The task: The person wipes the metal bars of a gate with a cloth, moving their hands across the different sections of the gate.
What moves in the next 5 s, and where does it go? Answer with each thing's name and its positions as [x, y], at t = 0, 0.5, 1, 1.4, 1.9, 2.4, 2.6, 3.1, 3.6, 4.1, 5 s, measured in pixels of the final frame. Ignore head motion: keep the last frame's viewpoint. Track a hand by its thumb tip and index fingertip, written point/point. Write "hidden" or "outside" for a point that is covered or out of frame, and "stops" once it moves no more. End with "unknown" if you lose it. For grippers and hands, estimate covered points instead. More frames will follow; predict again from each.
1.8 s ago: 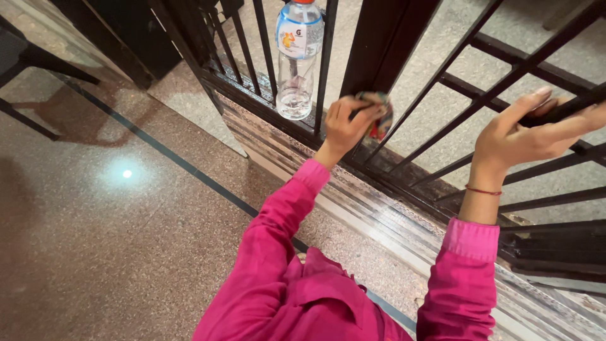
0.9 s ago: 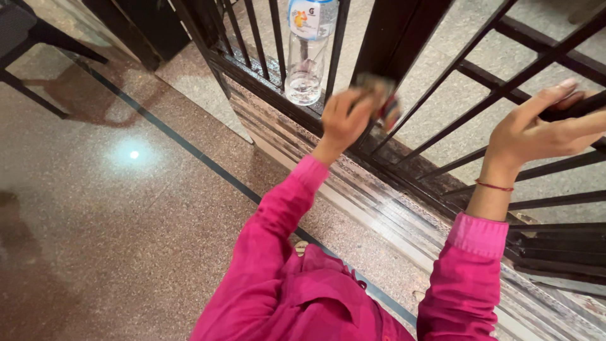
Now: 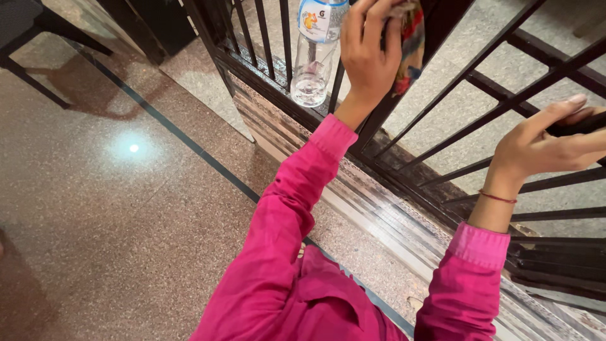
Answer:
multicoloured cleaning cloth: [410, 43] [357, 124] [343, 118] [385, 50] [377, 66] [345, 123] [357, 120] [473, 23] [409, 100] [372, 148] [367, 157]
left hand: [392, 24]/[389, 10] [353, 118]/[350, 112] [342, 117]/[343, 113] [373, 39]/[371, 25] [368, 63]/[371, 52] [342, 122]/[342, 121] [357, 120]/[357, 113] [469, 34]/[487, 25] [404, 110]/[404, 110] [367, 155]/[373, 150] [371, 166]/[371, 148]
right hand: [581, 103]/[571, 117] [581, 108]/[573, 117] [584, 108]/[579, 117] [582, 111]/[563, 126] [587, 113]/[572, 118] [595, 110]/[573, 128] [591, 113]/[586, 120] [592, 103]/outside [576, 110]/outside [575, 105]/outside [570, 100]/[564, 112]

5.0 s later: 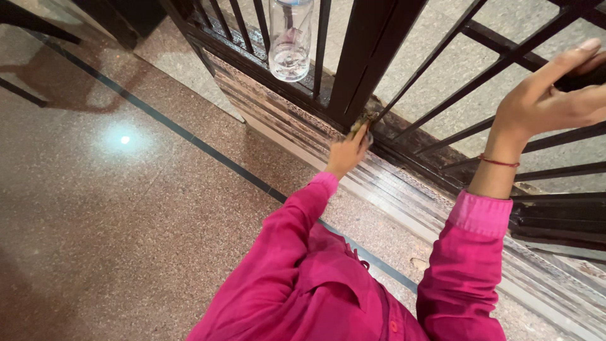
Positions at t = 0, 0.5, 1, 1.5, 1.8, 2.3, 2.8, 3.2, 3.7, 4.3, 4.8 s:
multicoloured cleaning cloth: [362, 130] [373, 110] [362, 124] [362, 125] [372, 115] [367, 122] [373, 113] [349, 178] [366, 150] [395, 123] [390, 166]
left hand: [366, 139]/[365, 120] [368, 140]/[374, 109] [354, 141]/[361, 124] [359, 150]/[363, 124] [364, 136]/[367, 122] [358, 153]/[362, 132] [366, 134]/[368, 130] [348, 176]/[344, 173] [348, 150]/[356, 147] [399, 146]/[399, 135] [388, 175]/[401, 150]
right hand: [587, 50]/[578, 64] [587, 51]/[583, 63] [584, 51]/[567, 72] [593, 44]/[568, 74] [590, 48]/[568, 65] [594, 55]/[579, 74] [587, 52]/outside [587, 48]/outside [584, 45]/outside [587, 52]/outside [583, 61]/outside

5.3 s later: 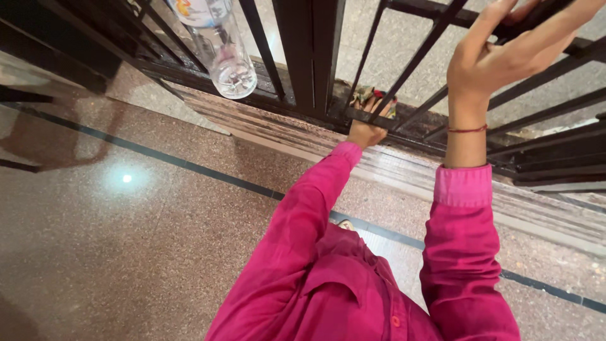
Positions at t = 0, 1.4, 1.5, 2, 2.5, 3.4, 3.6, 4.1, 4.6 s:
multicoloured cleaning cloth: [372, 100] [459, 130] [469, 129] [480, 130] [385, 131] [371, 176] [350, 177] [381, 194] [365, 121]
left hand: [386, 123]/[393, 103] [451, 165]/[466, 143] [451, 165]/[466, 144] [451, 168]/[468, 149] [382, 157]/[392, 138] [356, 156]/[364, 162] [353, 159]/[359, 164] [342, 121]/[325, 80] [370, 54]/[370, 55]
right hand: [507, 5]/outside outside outside outside [515, 14]/outside [455, 68]/[515, 40] [369, 167]/[387, 135] [391, 184]/[383, 182] [333, 133]/[340, 126]

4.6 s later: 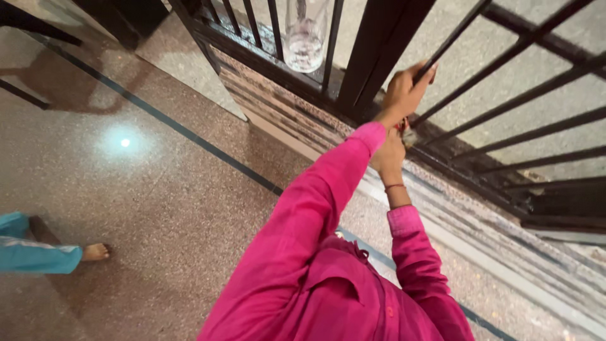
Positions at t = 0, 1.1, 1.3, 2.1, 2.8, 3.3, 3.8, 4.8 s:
multicoloured cleaning cloth: [406, 134] [405, 131] [405, 131] [462, 174] [426, 149] [423, 147] [442, 155] [418, 208]
left hand: [435, 69]/[432, 71] [424, 76]/[421, 81] [425, 74]/[421, 79] [424, 73]/[418, 83] [416, 72]/[412, 81] [415, 65]/[411, 67] [415, 68]/[411, 69] [418, 67]/[416, 69]
right hand: [372, 139]/[381, 134] [374, 135]/[380, 131] [376, 137]/[379, 132] [416, 177]/[424, 168] [396, 145]/[408, 134] [401, 148]/[407, 138] [411, 162]/[431, 151] [443, 198]/[432, 198]

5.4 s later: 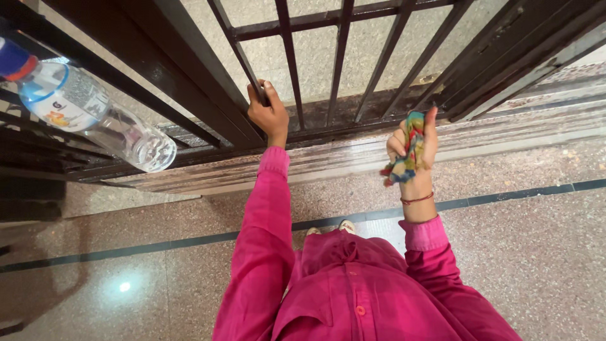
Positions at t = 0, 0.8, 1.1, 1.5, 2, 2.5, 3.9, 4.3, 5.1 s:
multicoloured cleaning cloth: [407, 150] [407, 134] [383, 112] [374, 107] [408, 119] [397, 107] [421, 97] [434, 124] [516, 6]
left hand: [265, 82]/[266, 84] [269, 83]/[271, 85] [270, 80]/[271, 83] [269, 83]/[270, 86] [269, 81]/[271, 83] [264, 86]/[265, 87] [347, 98]/[344, 88] [339, 93]/[337, 91] [327, 100]/[327, 97]
right hand: [437, 110]/[422, 133] [433, 122]/[425, 112] [358, 132]/[369, 110] [359, 124]/[360, 109] [388, 132]/[400, 117] [382, 122]/[385, 104] [407, 113]/[409, 93] [435, 124]/[437, 112] [550, 7]/outside

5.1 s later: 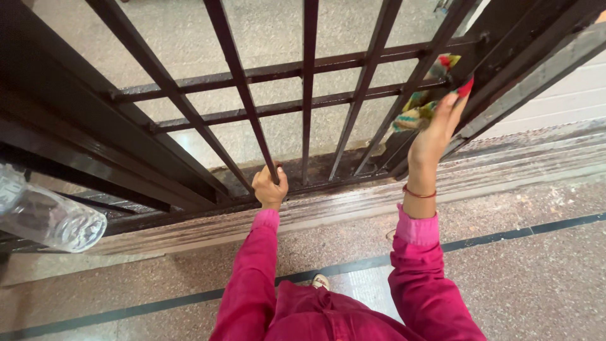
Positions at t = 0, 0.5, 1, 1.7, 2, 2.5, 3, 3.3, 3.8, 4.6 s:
multicoloured cleaning cloth: [428, 98] [378, 182] [440, 116] [445, 112] [404, 161] [366, 181] [401, 119] [363, 170] [398, 122] [369, 175]
right hand: [452, 102]/[463, 81] [381, 176]/[386, 167] [405, 120]/[413, 108] [409, 115]/[422, 101] [385, 157]/[384, 147] [366, 177]/[366, 167] [419, 129]/[424, 107] [372, 172]/[378, 155] [447, 106]/[413, 103] [381, 168]/[370, 165]

